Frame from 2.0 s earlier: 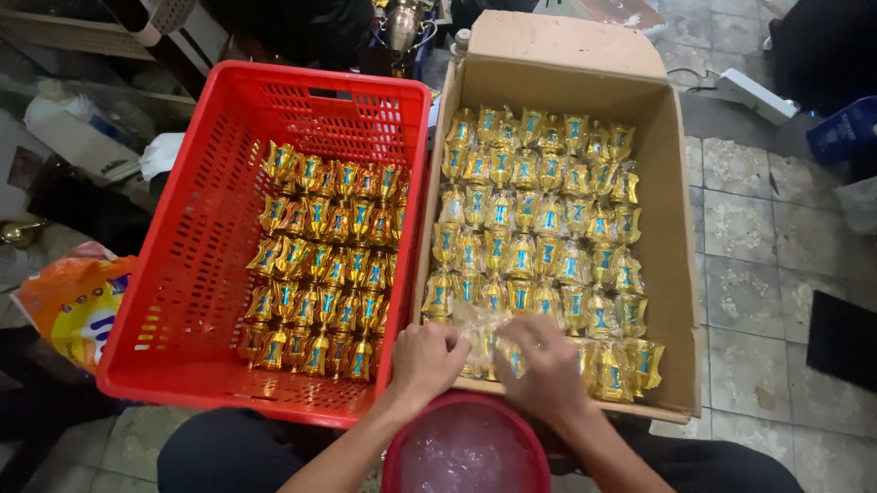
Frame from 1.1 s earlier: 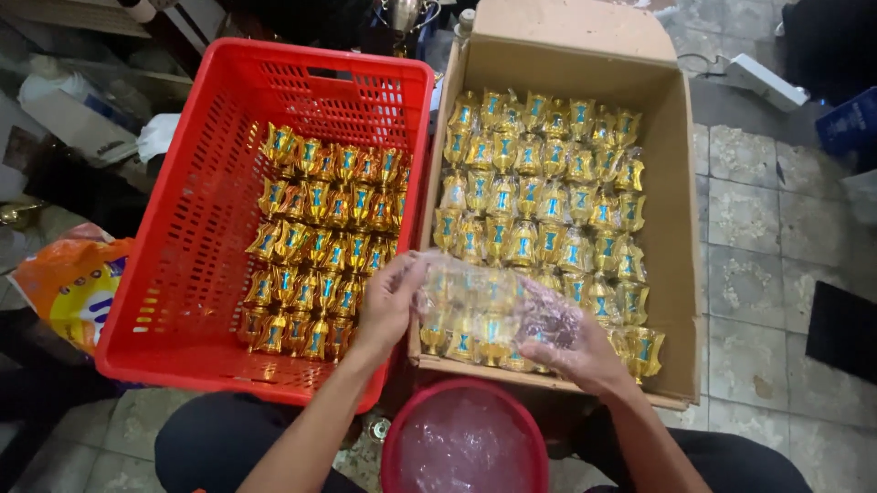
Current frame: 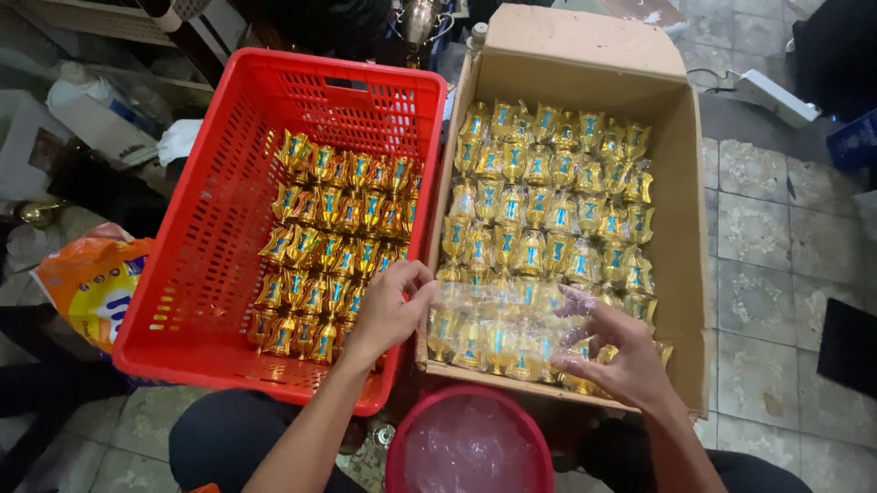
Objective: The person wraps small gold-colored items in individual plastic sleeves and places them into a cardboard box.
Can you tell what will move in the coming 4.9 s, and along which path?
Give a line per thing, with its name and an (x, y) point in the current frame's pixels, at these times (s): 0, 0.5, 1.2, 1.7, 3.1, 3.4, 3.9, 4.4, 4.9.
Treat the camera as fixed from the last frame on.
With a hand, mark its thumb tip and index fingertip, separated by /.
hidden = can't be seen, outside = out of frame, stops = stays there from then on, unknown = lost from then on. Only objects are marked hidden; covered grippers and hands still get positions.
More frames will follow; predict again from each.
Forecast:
clear plastic sleeve: (510, 318) (491, 313) (494, 310) (487, 310) (503, 319) (501, 311) (499, 308) (513, 329) (517, 310)
left hand: (432, 287)/(429, 293) (401, 254)/(406, 259) (414, 259)/(421, 274) (404, 253)/(412, 264) (411, 264)/(419, 263) (411, 260)/(422, 266) (411, 257)/(422, 270) (434, 273)/(443, 283) (424, 272)/(439, 279)
right hand: (553, 365)/(561, 295) (567, 337)/(563, 320) (562, 347)/(551, 336) (548, 373)/(551, 294) (569, 380)/(554, 325) (588, 353)/(569, 306) (576, 354)/(579, 354) (570, 385)/(561, 332) (607, 360)/(585, 314)

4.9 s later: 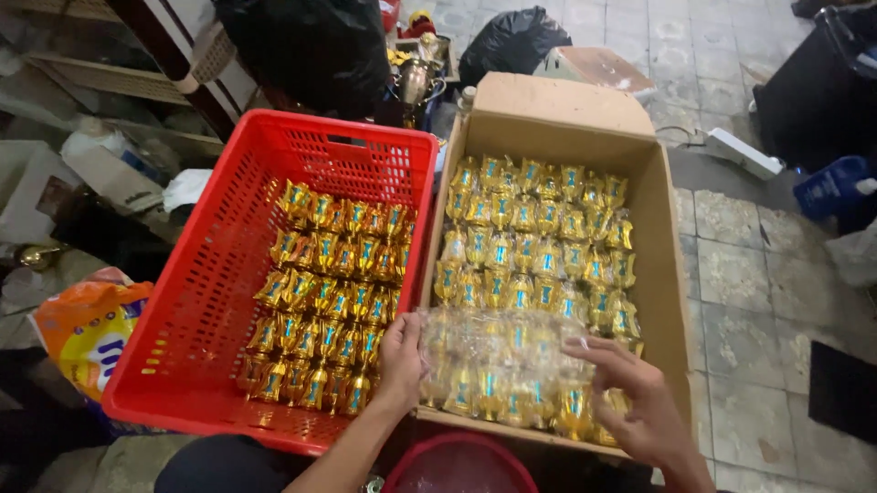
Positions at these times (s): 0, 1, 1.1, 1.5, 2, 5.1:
clear plastic sleeve: (504, 356) (482, 404) (482, 408) (486, 405) (486, 402) hidden
left hand: (417, 319)/(431, 326) (504, 469)/(466, 330) (507, 468)/(466, 329) (493, 439)/(461, 334) (498, 437)/(472, 339) (479, 474)/(480, 394)
right hand: (590, 404)/(567, 359) (510, 436)/(503, 428) (508, 440)/(501, 433) (516, 437)/(508, 429) (516, 436)/(505, 413) (608, 324)/(616, 289)

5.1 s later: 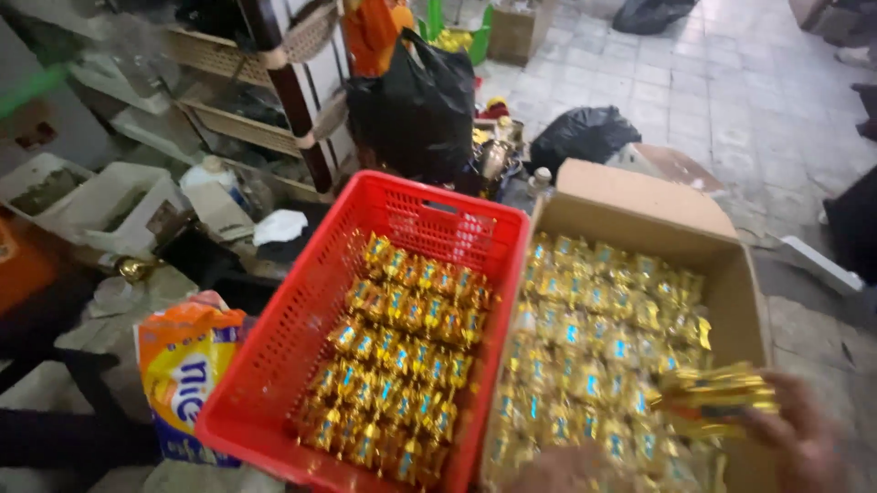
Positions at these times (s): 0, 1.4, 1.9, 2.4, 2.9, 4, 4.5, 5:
clear plastic sleeve: hidden (571, 444) outside outside outside (655, 455) (617, 422) (614, 429)
small gold trophy cup with blue label: (715, 398) (642, 458) (638, 467) (621, 470) (612, 491) (662, 477) (610, 453) (605, 457)
left hand: outside/(601, 467) (633, 484)/(610, 416) (637, 490)/(627, 422) (619, 465)/(628, 430) (614, 456)/(622, 454) outside/(608, 415) (626, 492)/(604, 440) outside/(607, 450)
right hand: (744, 415)/(752, 378) (649, 476)/(675, 439) (650, 480)/(651, 435) (675, 485)/(658, 454) (652, 488)/(651, 480) outside (730, 449)/(727, 434) (594, 484)/(606, 431)

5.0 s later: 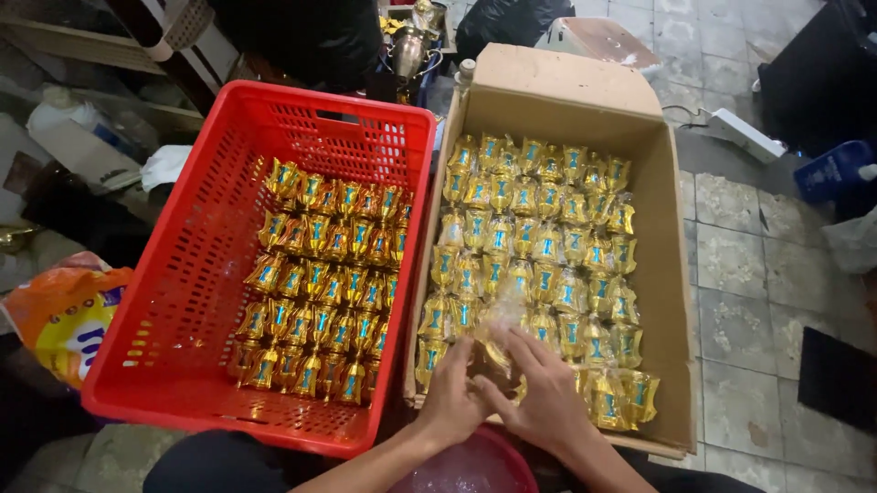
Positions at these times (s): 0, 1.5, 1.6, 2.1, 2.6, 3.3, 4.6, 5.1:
clear plastic sleeve: (502, 329) (468, 358) (466, 358) (478, 365) (486, 368) (500, 352) (490, 368) (475, 356)
small gold trophy cup with blue label: (493, 356) (470, 371) (468, 372) (478, 385) (480, 373) (483, 353) (482, 369) (465, 356)
left hand: (507, 386)/(495, 349) (461, 354)/(459, 348) (458, 356)/(462, 340) (472, 345)/(472, 345) (482, 354)/(486, 347) (511, 373)/(484, 319) (504, 384)/(493, 344) (491, 374)/(473, 328)
right hand: (483, 382)/(494, 332) (479, 403)/(476, 366) (478, 404)/(475, 360) (494, 398)/(486, 365) (493, 373)/(494, 369) (488, 385)/(506, 383) (519, 359)/(516, 367) (506, 381)/(494, 349)

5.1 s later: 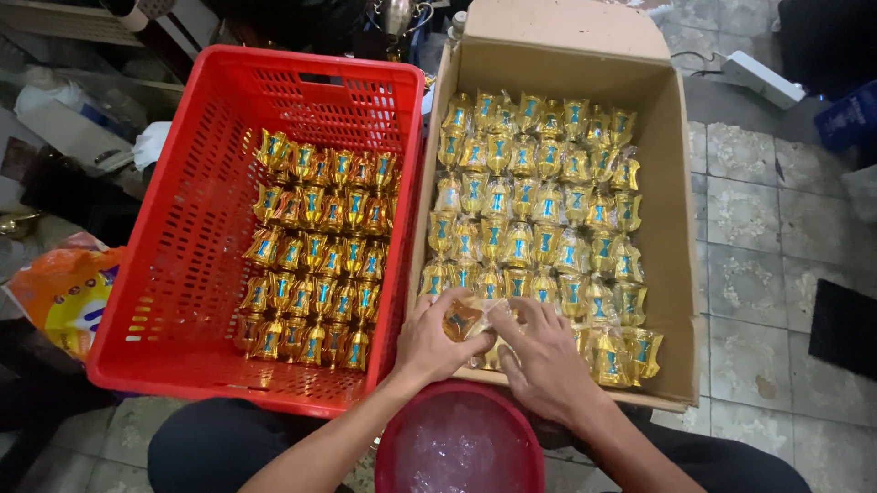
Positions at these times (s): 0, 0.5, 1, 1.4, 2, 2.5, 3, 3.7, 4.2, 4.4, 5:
clear plastic sleeve: (473, 322) (486, 342) (484, 322) (484, 324) (488, 345) (487, 341) (485, 336) (475, 320) (479, 333) (474, 332) (470, 340)
small gold trophy cup with blue label: (463, 322) (481, 348) (478, 327) (481, 325) (482, 349) (481, 343) (481, 339) (471, 321) (474, 334) (470, 333) (467, 341)
left hand: (490, 339)/(472, 294) (495, 370)/(491, 303) (498, 347)/(470, 277) (493, 352)/(482, 281) (510, 376)/(491, 293) (504, 376)/(482, 280) (508, 373)/(481, 286) (491, 348)/(463, 288) (501, 361)/(472, 302) (495, 359)/(465, 299) (499, 357)/(455, 305)
right hand: (504, 345)/(491, 314) (521, 333)/(524, 336) (509, 320)/(498, 307) (516, 333)/(506, 301) (512, 335)/(512, 325) (520, 335)/(521, 342) (517, 322)/(515, 323) (508, 325)/(503, 310) (503, 324)/(498, 307) (509, 331)/(495, 317) (471, 390)/(491, 323)

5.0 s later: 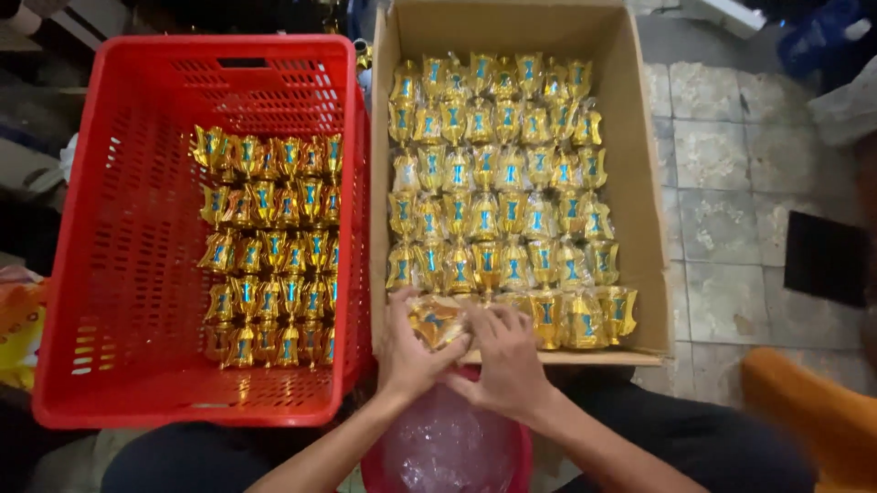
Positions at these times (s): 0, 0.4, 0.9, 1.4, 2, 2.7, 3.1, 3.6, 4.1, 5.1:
clear plastic sleeve: (440, 322) (504, 296) (501, 315) (493, 323) (490, 323) (490, 323) (490, 323) (490, 323) (490, 323) hidden
small gold trophy cup with blue label: (437, 323) (504, 297) (501, 317) (493, 324) (490, 324) (490, 324) (490, 324) (490, 324) (490, 324) hidden
clear plastic sleeve: hidden hidden hidden hidden hidden hidden hidden (482, 422) (481, 405) (472, 312)
left hand: (469, 337)/(420, 289) (457, 318)/(427, 287) (444, 307)/(425, 285) (447, 315)/(437, 304) (413, 288)/(421, 296) (398, 275)/(414, 286) (401, 282)/(406, 285) (394, 285)/(400, 288) (406, 301)/(406, 296) (400, 290)/(407, 288)
right hand: (446, 373)/(458, 303) (513, 309)/(534, 304) (511, 324)/(530, 333) (540, 325)/(512, 297) (520, 346)/(506, 311) (532, 334)/(505, 309) (502, 359)/(495, 343) (510, 413)/(514, 417) (506, 386)/(503, 382) (551, 289)/(538, 279)

